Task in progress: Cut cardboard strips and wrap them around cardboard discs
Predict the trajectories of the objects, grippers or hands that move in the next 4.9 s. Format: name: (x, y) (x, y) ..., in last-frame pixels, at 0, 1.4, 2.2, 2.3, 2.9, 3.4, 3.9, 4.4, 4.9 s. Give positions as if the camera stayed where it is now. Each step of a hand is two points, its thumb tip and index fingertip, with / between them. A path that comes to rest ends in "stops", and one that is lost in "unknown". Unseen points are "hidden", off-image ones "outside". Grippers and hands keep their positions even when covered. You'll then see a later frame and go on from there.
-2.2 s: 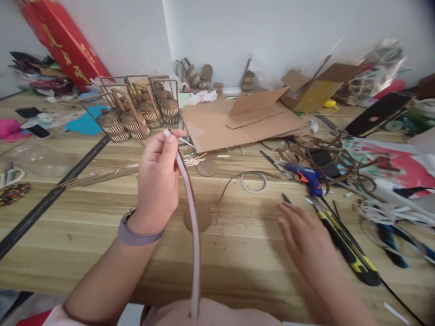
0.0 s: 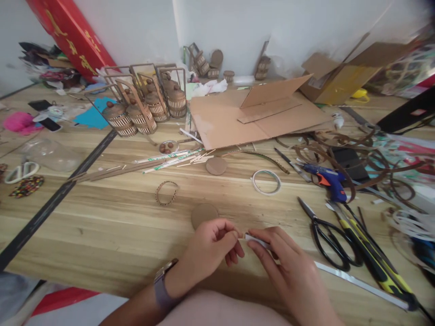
long corrugated cardboard strip: (323, 268) (305, 255) (290, 245) (287, 240) (281, 232) (275, 227) (276, 227) (276, 227) (299, 254)
left hand: (244, 234)/(240, 243) (246, 245)/(240, 250) (244, 253)/(241, 262) (242, 253)/(242, 261) (244, 256)/(244, 264) (244, 256)/(244, 266) (243, 254)/(242, 262) (243, 256)/(244, 264) (239, 251)/(234, 251)
right hand: (253, 243)/(246, 236) (251, 246)/(247, 248) (251, 248)/(248, 257) (252, 248)/(248, 258) (253, 248)/(250, 261) (253, 250)/(253, 263) (253, 251)/(250, 258) (254, 252)/(255, 263) (258, 251)/(263, 265)

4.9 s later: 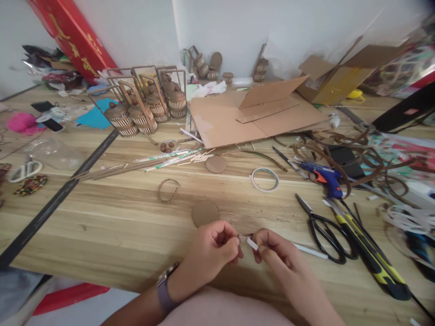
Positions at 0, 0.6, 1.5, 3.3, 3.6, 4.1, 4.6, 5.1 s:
long corrugated cardboard strip: (296, 245) (245, 237) (234, 226) (231, 228) (233, 236) (238, 229) (236, 227) (303, 235)
white tape backing strip: (252, 244) (258, 245) (261, 240) hidden hidden hidden hidden hidden
left hand: (238, 244)/(234, 245) (232, 234)/(229, 228) (200, 211)/(198, 205) (186, 203)/(182, 203) (191, 207)/(188, 206) (203, 211)/(200, 210) (212, 218)/(211, 216) (208, 224)/(205, 217)
right hand: (257, 244)/(262, 257) (259, 244)/(261, 250) (289, 263)/(289, 272) unknown

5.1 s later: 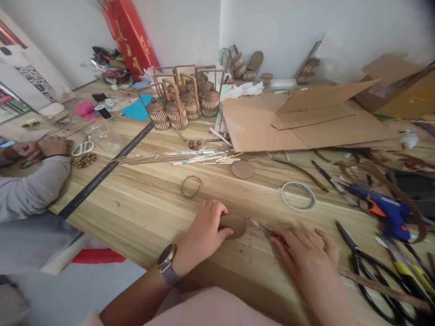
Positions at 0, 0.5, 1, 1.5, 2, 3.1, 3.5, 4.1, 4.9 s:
long corrugated cardboard strip: (343, 273) (337, 273) (326, 269) (320, 256) (319, 255) (319, 255) (319, 256) (322, 264) (326, 269)
large cardboard disc: (232, 226) (230, 233) (234, 255) (242, 228) (248, 231) (250, 233) (251, 233) (248, 231) (251, 233)
left hand: (227, 229)/(226, 221) (215, 240)/(215, 247) (224, 261)/(225, 252) (239, 228)/(249, 226) (245, 231)/(256, 233) (245, 233)/(258, 235) (245, 233)/(258, 235) (233, 231)/(244, 223) (233, 232)/(240, 230)
right hand: (274, 236)/(274, 233) (270, 234)/(269, 234) (266, 237)/(262, 236) (264, 234)/(259, 237) (265, 233)/(261, 240) (265, 233)/(259, 237) (265, 233)/(259, 237) (268, 235)/(252, 228) (266, 237)/(260, 232)

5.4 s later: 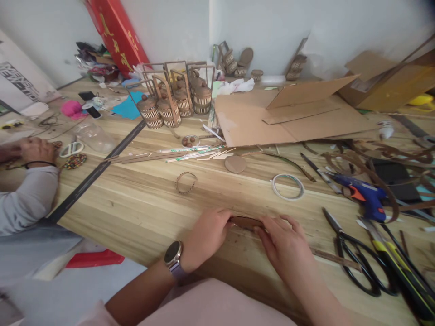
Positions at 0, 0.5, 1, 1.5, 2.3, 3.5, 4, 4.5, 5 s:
long corrugated cardboard strip: (314, 252) (326, 265) (271, 239) (292, 207) (309, 245) (317, 240) (309, 238) (288, 236) (272, 231)
large cardboard disc: (245, 222) (254, 220) (244, 207) (235, 200) (228, 197) (241, 215) (242, 221) (247, 222) (241, 214)
left hand: (230, 222)/(239, 221) (233, 223)/(237, 208) (248, 209)/(246, 204) (241, 203)/(236, 201) (231, 200)/(231, 202) (244, 218)/(248, 216) (246, 225)/(249, 227) (251, 234)/(243, 206) (254, 224)/(255, 217)
right hand: (260, 225)/(254, 222) (261, 224)/(256, 219) (271, 226)/(269, 216) (264, 226)/(267, 215) (266, 233)/(267, 231) (272, 234)/(272, 232) (266, 236)/(267, 240) (260, 237)/(263, 249) (269, 234)/(262, 226)

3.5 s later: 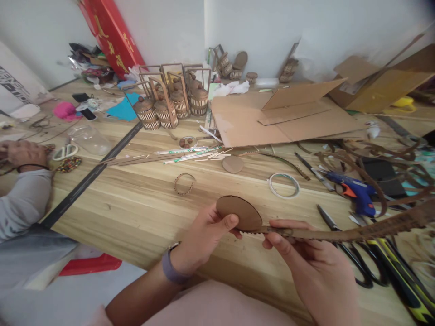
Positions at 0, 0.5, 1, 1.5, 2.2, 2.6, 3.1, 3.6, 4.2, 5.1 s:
long corrugated cardboard strip: (313, 235) (305, 233) (285, 232) (269, 228) (271, 236) (268, 243) (263, 254) (256, 253) (254, 260) (252, 250)
large cardboard disc: (239, 214) (241, 220) (246, 221) (240, 213) (246, 225) (248, 231) (250, 236) (245, 236) (247, 242) (249, 257)
left hand: (242, 216)/(246, 215) (245, 223)/(248, 225) (250, 232)/(241, 206) (253, 222)/(253, 216) (258, 236)/(262, 223) (259, 244)/(261, 232) (258, 251)/(262, 238) (258, 236)/(245, 232) (256, 243)/(248, 242) (267, 260)/(248, 261)
right hand: (270, 232)/(270, 229) (264, 234)/(265, 238) (259, 235)/(262, 247) (267, 232)/(260, 224) (280, 231)/(276, 229) (276, 235)/(273, 234) (274, 241)/(270, 243) (265, 249)/(263, 242) (275, 235)/(279, 237) (267, 252)/(258, 250)

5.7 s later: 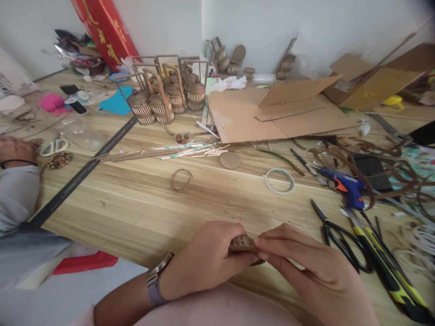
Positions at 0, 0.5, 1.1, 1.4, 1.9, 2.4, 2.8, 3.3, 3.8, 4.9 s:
long corrugated cardboard strip: (243, 244) (241, 241) (248, 260) (247, 262) (246, 258) (244, 253) (245, 253) (247, 253) (252, 252) (251, 250)
large cardboard disc: (245, 253) (242, 249) (247, 235) (248, 234) (246, 231) (244, 229) (245, 230) (248, 228) (252, 227) (251, 226)
left hand: (263, 257)/(243, 258) (257, 255)/(247, 250) (267, 284)/(243, 203) (273, 282)/(242, 199) (275, 279)/(242, 198) (244, 216)/(240, 198) (244, 219)/(240, 201) (262, 265)/(245, 196) (274, 265)/(247, 196) (276, 274)/(243, 195)
right hand: (265, 248)/(250, 249) (262, 249)/(248, 246) (278, 255)/(277, 233) (268, 244)/(265, 210) (265, 237)/(257, 209) (255, 216)/(244, 202) (254, 219)/(247, 202) (285, 230)/(254, 201) (297, 237)/(257, 197) (292, 225)/(258, 197)

